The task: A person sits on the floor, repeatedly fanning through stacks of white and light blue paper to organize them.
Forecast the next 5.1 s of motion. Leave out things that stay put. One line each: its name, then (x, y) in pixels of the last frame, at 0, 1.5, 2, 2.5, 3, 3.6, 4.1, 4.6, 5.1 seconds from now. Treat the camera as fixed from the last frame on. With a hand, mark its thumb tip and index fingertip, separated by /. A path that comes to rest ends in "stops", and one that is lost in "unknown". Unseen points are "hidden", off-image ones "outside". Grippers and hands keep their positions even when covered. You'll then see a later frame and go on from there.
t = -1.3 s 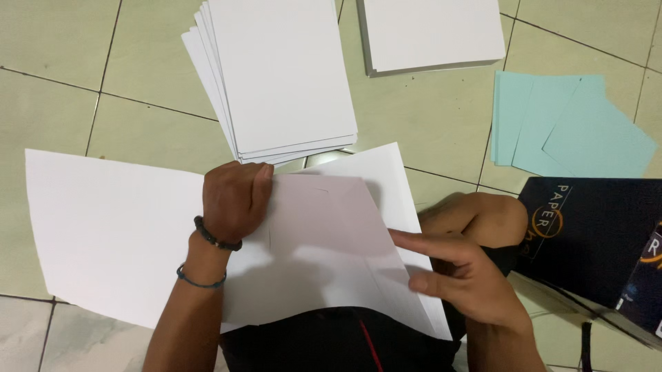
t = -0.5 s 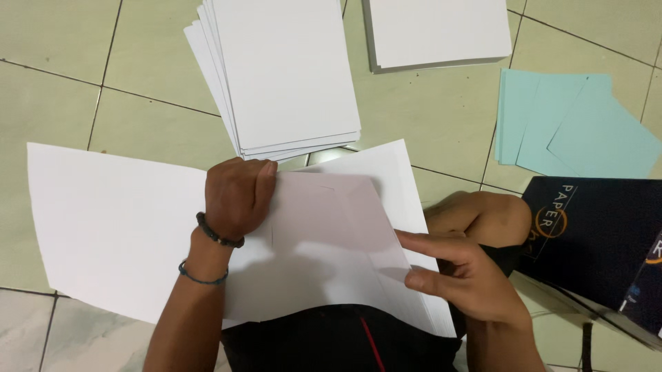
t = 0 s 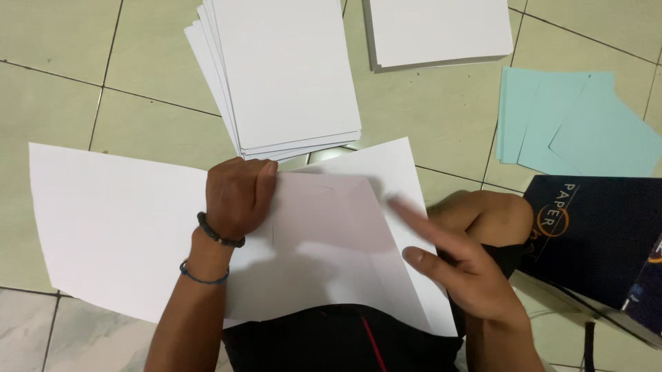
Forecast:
left hand: (267, 166)/(249, 193) (267, 165)/(251, 194) (267, 166)/(251, 194) (268, 166)/(251, 193) (266, 166)/(251, 194) (268, 164)/(267, 191) (270, 163)/(266, 193) (266, 165)/(250, 193) (267, 166)/(253, 194)
right hand: (410, 258)/(399, 208) (402, 275)/(394, 234) (397, 282)/(386, 234) (401, 255)/(385, 224) (397, 266)/(393, 215) (395, 265)/(390, 218) (388, 272)/(380, 222) (386, 258)/(391, 201) (383, 278)/(376, 226)

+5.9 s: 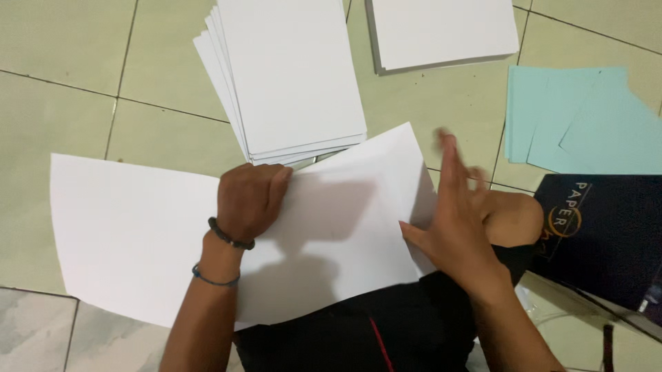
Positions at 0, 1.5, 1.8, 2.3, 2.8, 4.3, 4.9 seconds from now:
large fanned sheaf of white paper: (212, 246) (225, 260) (224, 261) (228, 264) (227, 259) stops
thin batch of white paper: (346, 212) (440, 171) (630, 134) (506, 163) (468, 188) (390, 148) (378, 128)
light blue paper sheet: (614, 131) (614, 131) (614, 131) (614, 131) (614, 131) (626, 143) (564, 127)
left hand: (284, 170)/(270, 194) (225, 191)/(234, 210) (290, 181)/(267, 211) (277, 168)/(288, 167) (374, 194)/(358, 125) (354, 155)/(361, 149) (338, 145)/(340, 135)
right hand: (401, 227)/(450, 141) (435, 230)/(447, 212) (599, 206)/(644, 183) (519, 185)/(535, 166) (476, 192)/(480, 195) (551, 134)/(593, 145) (503, 147)/(499, 151)

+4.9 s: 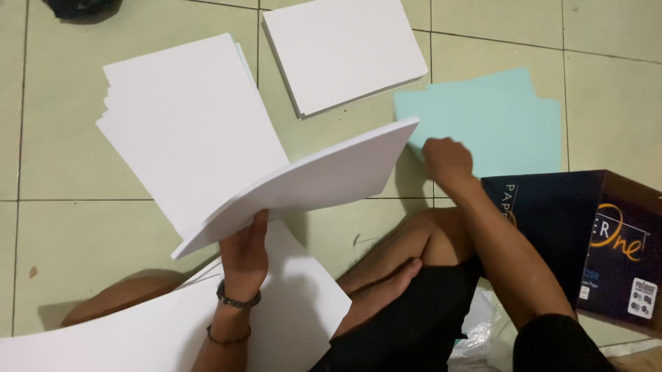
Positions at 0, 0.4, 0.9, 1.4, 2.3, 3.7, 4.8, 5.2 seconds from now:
thin batch of white paper: (300, 181) (295, 169) (295, 161) (313, 182) (283, 212) (355, 202) (361, 174) (261, 90)
light blue paper sheet: (481, 136) (473, 144) (471, 142) (462, 137) (448, 135) (386, 138) hidden hidden
left hand: (262, 207)/(262, 196) (254, 205)/(252, 192) (254, 211)/(255, 206) (262, 212)/(267, 233) (252, 209)/(254, 191) (305, 213)/(296, 190) (297, 205)/(294, 193) (162, 222)/(140, 204)
right hand: (434, 161)/(433, 165) (405, 196)/(404, 165) (396, 200)/(388, 168) (446, 148)/(428, 144) (433, 176)/(421, 167) (390, 189)/(407, 168) (395, 186)/(404, 164) (359, 140)/(357, 121)

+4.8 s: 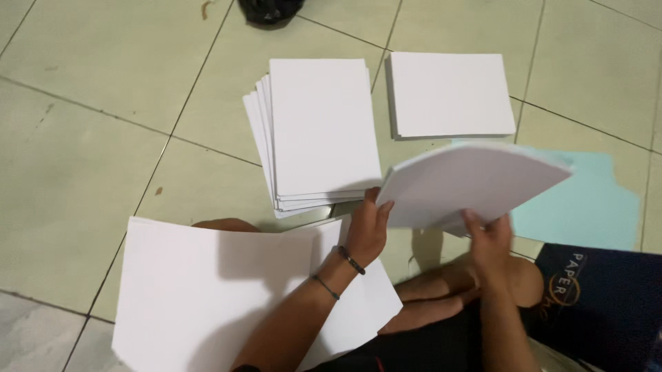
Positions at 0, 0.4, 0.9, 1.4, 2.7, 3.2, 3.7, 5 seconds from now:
large fanned sheaf of white paper: (248, 300) (248, 300) (248, 300) (270, 293) (260, 294) (258, 295) (263, 292) (263, 255)
thin batch of white paper: (465, 184) (409, 99) (329, 119) stops
left hand: (389, 202)/(387, 192) (311, 170)/(299, 153) (290, 172)/(288, 165) (325, 164)/(337, 161) (221, 197)/(233, 190) (275, 214)/(277, 210) (286, 220)/(273, 242) (281, 183)/(263, 212)
right hand: (473, 215)/(486, 199) (459, 163)/(458, 149) (379, 156)/(383, 156) (378, 267)/(371, 259) (261, 300)/(275, 284) (290, 259)/(299, 254) (355, 243)/(365, 232) (430, 305)/(402, 277)

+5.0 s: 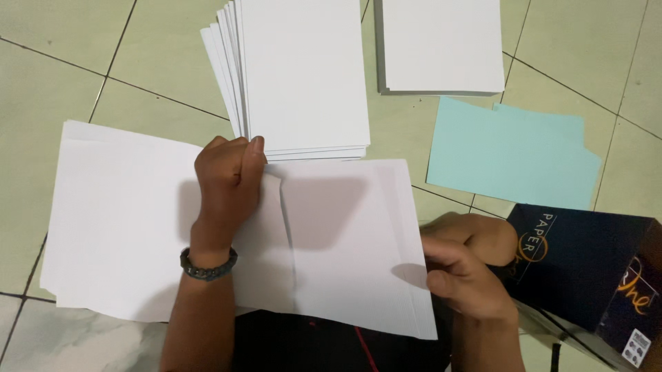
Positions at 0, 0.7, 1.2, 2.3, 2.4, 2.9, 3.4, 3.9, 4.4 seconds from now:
left hand: (254, 142)/(234, 179) (251, 151)/(239, 187) stops
right hand: (426, 278)/(393, 247) (421, 300)/(389, 264) (413, 263)/(437, 185) (408, 291)/(392, 251) (407, 287)/(393, 252) (404, 266)/(401, 221) (399, 278)/(391, 244) (392, 278)/(388, 235) (390, 256)/(404, 193)

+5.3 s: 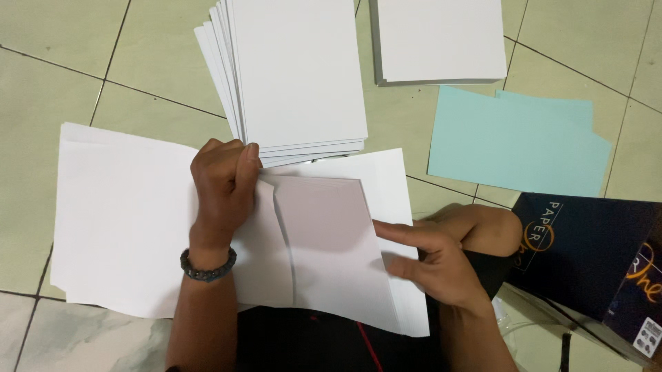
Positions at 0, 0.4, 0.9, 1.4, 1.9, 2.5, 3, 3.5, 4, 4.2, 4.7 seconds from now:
left hand: (249, 147)/(239, 184) (247, 146)/(239, 185) (248, 148)/(237, 186) (249, 147)/(236, 184) (249, 146)/(235, 185) (249, 143)/(253, 188) stops
right hand: (385, 264)/(376, 227) (379, 268)/(374, 226) (377, 275)/(371, 224) (379, 250)/(369, 217) (374, 267)/(374, 224) (372, 272)/(368, 220) (377, 250)/(365, 220) (378, 257)/(375, 215) (374, 258)/(368, 219) (372, 252)/(366, 214) (374, 252)/(371, 215)

